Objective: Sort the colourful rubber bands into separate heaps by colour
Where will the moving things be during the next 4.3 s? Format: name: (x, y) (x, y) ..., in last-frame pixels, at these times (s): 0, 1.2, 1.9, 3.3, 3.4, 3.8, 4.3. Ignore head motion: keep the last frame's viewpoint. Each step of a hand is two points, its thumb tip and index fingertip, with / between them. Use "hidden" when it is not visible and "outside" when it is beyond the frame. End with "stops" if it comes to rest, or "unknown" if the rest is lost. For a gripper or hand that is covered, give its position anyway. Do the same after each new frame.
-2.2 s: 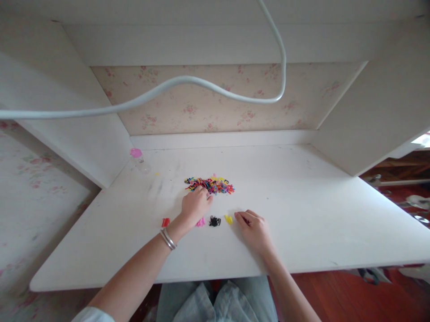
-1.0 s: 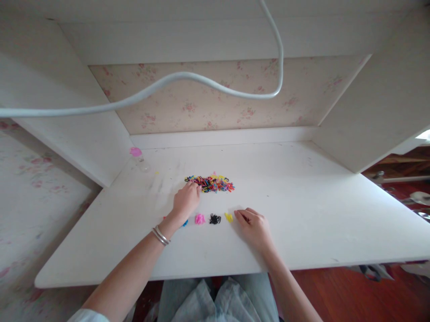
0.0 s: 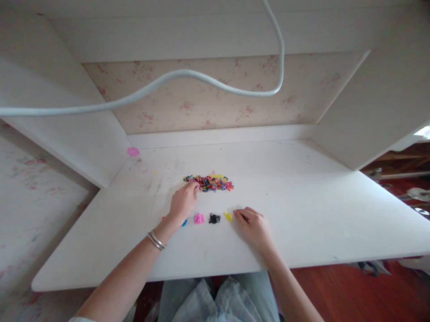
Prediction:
black rubber band: hidden (201, 195) (201, 195) (201, 195) (201, 195) (201, 194) (213, 205)
left hand: (197, 188)/(200, 187) (192, 215)/(193, 212) (193, 224)/(195, 220) (167, 234)/(168, 231) (168, 234)/(169, 232) (167, 236)/(169, 234) (169, 237)/(171, 235)
right hand: (237, 211)/(233, 216) (237, 211)/(233, 217) (237, 211)/(234, 217) (232, 209)/(230, 215) (223, 206)/(222, 212) (202, 195)/(204, 200) (217, 204)/(216, 208)

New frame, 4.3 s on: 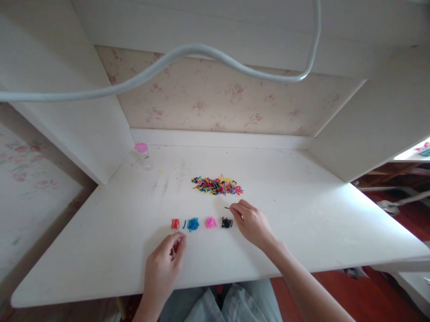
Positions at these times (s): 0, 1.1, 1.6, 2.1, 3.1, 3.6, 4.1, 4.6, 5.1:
left hand: (184, 241)/(184, 239) (186, 241)/(184, 238) (206, 208)/(205, 209) (213, 193)/(212, 195) (214, 190)/(209, 191) (241, 216)/(237, 220) (242, 224)/(237, 228) (220, 218)/(212, 225) (170, 236)/(163, 253)
right hand: (233, 208)/(230, 212) (244, 217)/(239, 223) (258, 208)/(252, 211) (257, 208)/(251, 211) (258, 209)/(251, 211) (258, 209)/(251, 212) (258, 210)/(251, 212) (258, 211)/(251, 212) (251, 208)/(246, 210)

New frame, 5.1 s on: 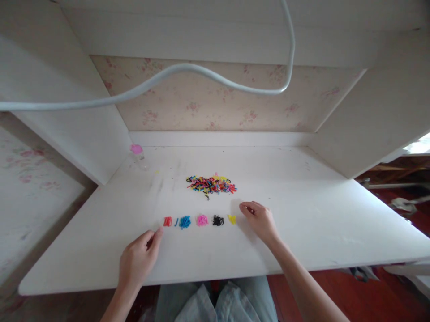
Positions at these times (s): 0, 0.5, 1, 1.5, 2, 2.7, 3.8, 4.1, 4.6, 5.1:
black rubber band: (207, 197) (206, 196) (211, 190) (219, 190) (219, 218) (220, 222) hidden hidden hidden hidden
left hand: (161, 232)/(154, 249) (162, 237)/(155, 251) (163, 237)/(156, 250) (163, 237)/(157, 249) (164, 238)/(157, 249) (164, 238)/(156, 249) (164, 237)/(157, 248) (164, 237)/(157, 248) (165, 235)/(159, 246) (209, 201)/(206, 202)
right hand: (242, 206)/(237, 208) (210, 199)/(210, 205) (214, 189)/(214, 197) (220, 191)/(218, 195) (224, 222)/(221, 222) (225, 225)/(220, 224) (226, 226)/(223, 225) (225, 225)/(221, 223) (244, 209)/(238, 209) (252, 202)/(246, 203)

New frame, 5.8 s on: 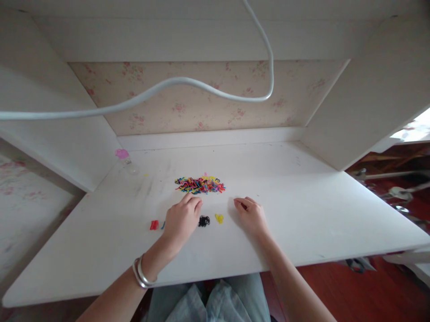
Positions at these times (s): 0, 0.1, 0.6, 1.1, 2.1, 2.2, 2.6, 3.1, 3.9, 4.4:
yellow rubber band: (202, 199) (209, 208) (221, 218) hidden hidden hidden hidden hidden hidden hidden
red rubber band: hidden hidden hidden hidden (220, 188) (221, 188) (222, 188) (222, 189) (225, 189) (209, 200)
left hand: (200, 203)/(200, 204) (206, 211)/(206, 212) (220, 219)/(219, 224) (149, 224)/(148, 223) (124, 237)/(123, 237) (124, 237)/(123, 237) (125, 236)/(125, 236) (126, 237)/(124, 237) (127, 237)/(125, 237) (154, 232)/(157, 228)
right hand: (238, 201)/(233, 203) (238, 201)/(233, 203) (238, 202)/(233, 203) (238, 203)/(233, 204) (224, 190)/(221, 190) (225, 190)/(222, 189) (227, 190)/(224, 191) (227, 192)/(225, 190) (228, 190)/(225, 193) (213, 200)/(211, 205)

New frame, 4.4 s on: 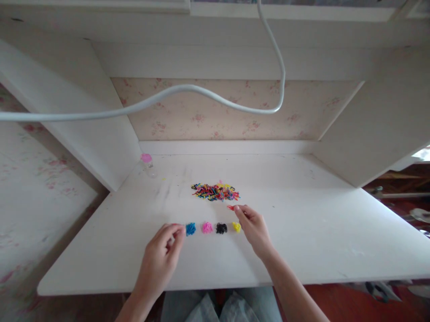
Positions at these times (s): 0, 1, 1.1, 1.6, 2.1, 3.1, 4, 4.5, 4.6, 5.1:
red rubber band: (230, 207) (173, 228) hidden hidden hidden hidden hidden hidden hidden hidden
blue rubber band: hidden hidden hidden hidden hidden (235, 198) (188, 230) hidden hidden hidden
left hand: (182, 234)/(183, 230) (172, 234)/(172, 232) (168, 232)/(166, 231) (167, 232)/(165, 231) (166, 233)/(165, 234) (166, 233)/(165, 234) (176, 241)/(176, 237) (183, 237)/(183, 226) stops
right hand: (236, 208)/(231, 212) (221, 225)/(219, 236) (229, 224)/(226, 233) (241, 213)/(237, 217) (222, 201)/(223, 201) (237, 199)/(235, 201) (192, 230)/(193, 236) (241, 212)/(239, 216) (246, 207)/(243, 210) (238, 200)/(236, 196)

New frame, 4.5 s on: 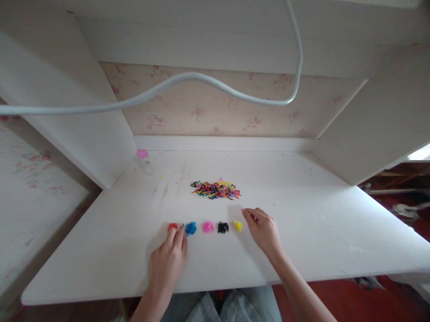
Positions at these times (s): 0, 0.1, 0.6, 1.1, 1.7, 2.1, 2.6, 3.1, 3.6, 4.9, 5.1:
pink rubber band: hidden hidden hidden (238, 193) (245, 195) (231, 212) (209, 226) hidden hidden hidden hidden
black rubber band: hidden hidden hidden hidden hidden hidden hidden hidden hidden (212, 197) (223, 212)
left hand: (183, 237)/(184, 226) (183, 236)/(182, 226) (181, 237)/(181, 225) (183, 236)/(183, 227) (183, 234)/(183, 227) (183, 233)/(182, 227) (183, 234)/(184, 228) (183, 233)/(183, 228) (199, 221)/(198, 215) (213, 198)/(211, 201) (222, 211)/(221, 213)
right hand: (245, 211)/(241, 214) (249, 205)/(245, 208) (240, 198)/(237, 194) (239, 197)/(236, 196) (248, 197)/(243, 197) (236, 215)/(231, 214) (213, 229)/(212, 233) (233, 220)/(228, 219) (255, 201)/(250, 202) stops

